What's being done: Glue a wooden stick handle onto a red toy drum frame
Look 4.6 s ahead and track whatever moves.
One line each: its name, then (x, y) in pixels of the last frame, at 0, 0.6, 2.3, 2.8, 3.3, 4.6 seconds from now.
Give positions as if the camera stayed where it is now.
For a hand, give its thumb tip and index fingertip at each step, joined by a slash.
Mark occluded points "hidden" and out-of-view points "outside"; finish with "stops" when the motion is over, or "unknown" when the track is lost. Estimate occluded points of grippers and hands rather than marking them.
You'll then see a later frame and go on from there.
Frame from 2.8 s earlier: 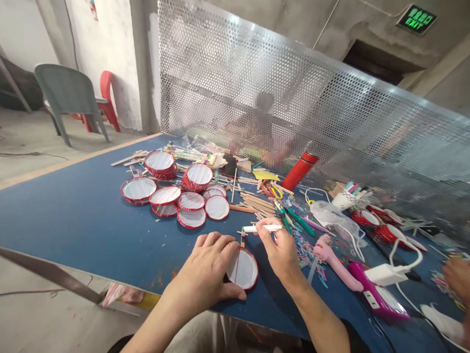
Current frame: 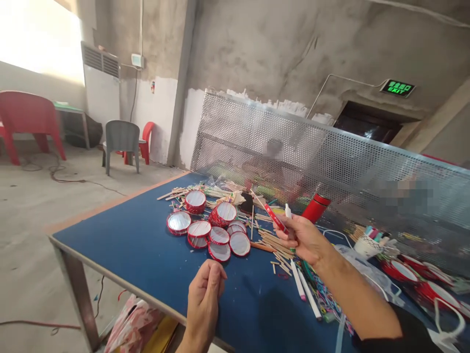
red-rimmed toy drum frame with stick: (274, 218) (209, 214) (193, 196) stops
white marker with green end: (289, 214) (231, 210) hidden (258, 256) (270, 287) (309, 250)
left hand: (218, 262)/(223, 281) (253, 294)/(241, 312) (247, 308)/(248, 317) (245, 283)/(244, 288) (264, 307)/(253, 323) (286, 343)/outside
right hand: (272, 215)/(278, 220) (218, 201)/(216, 206) unknown

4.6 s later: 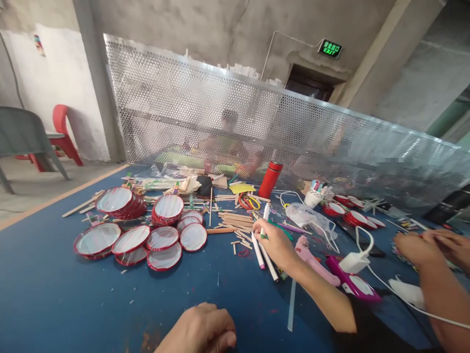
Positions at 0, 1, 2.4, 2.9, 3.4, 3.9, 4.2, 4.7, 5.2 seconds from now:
white marker with green end: (265, 220) (262, 222) (265, 238) (243, 251) (265, 265) (271, 296) (253, 290) (258, 277) (258, 277)
flat wooden craft stick: hidden (244, 229) (218, 288) (220, 307) stops
left hand: (240, 335)/outside (233, 322)/(225, 341) (222, 291)/(222, 302) (223, 297)/(228, 308) (227, 297)/(224, 314) (228, 302)/(227, 319) (228, 303)/(225, 319) (228, 301)/(226, 319) (228, 302)/(223, 326)
right hand: (258, 233)/(252, 231) (252, 242)/(248, 233) (250, 242)/(249, 240) (227, 265)/(231, 255) (263, 274)/(254, 253) (261, 297)/(258, 287) (257, 288)/(243, 279) (281, 249)/(280, 255) (269, 257)/(271, 260)

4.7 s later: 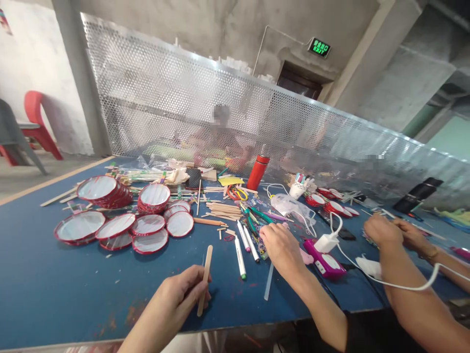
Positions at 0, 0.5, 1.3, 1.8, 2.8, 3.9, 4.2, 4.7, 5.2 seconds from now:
white marker with black end: (251, 244) (248, 241) (266, 279) (242, 298) (220, 296) stops
right hand: (263, 234)/(262, 239) (252, 242)/(255, 244) (266, 252)/(263, 243) (240, 278)/(236, 277) (229, 283)/(224, 273) (231, 283)/(225, 273) stops

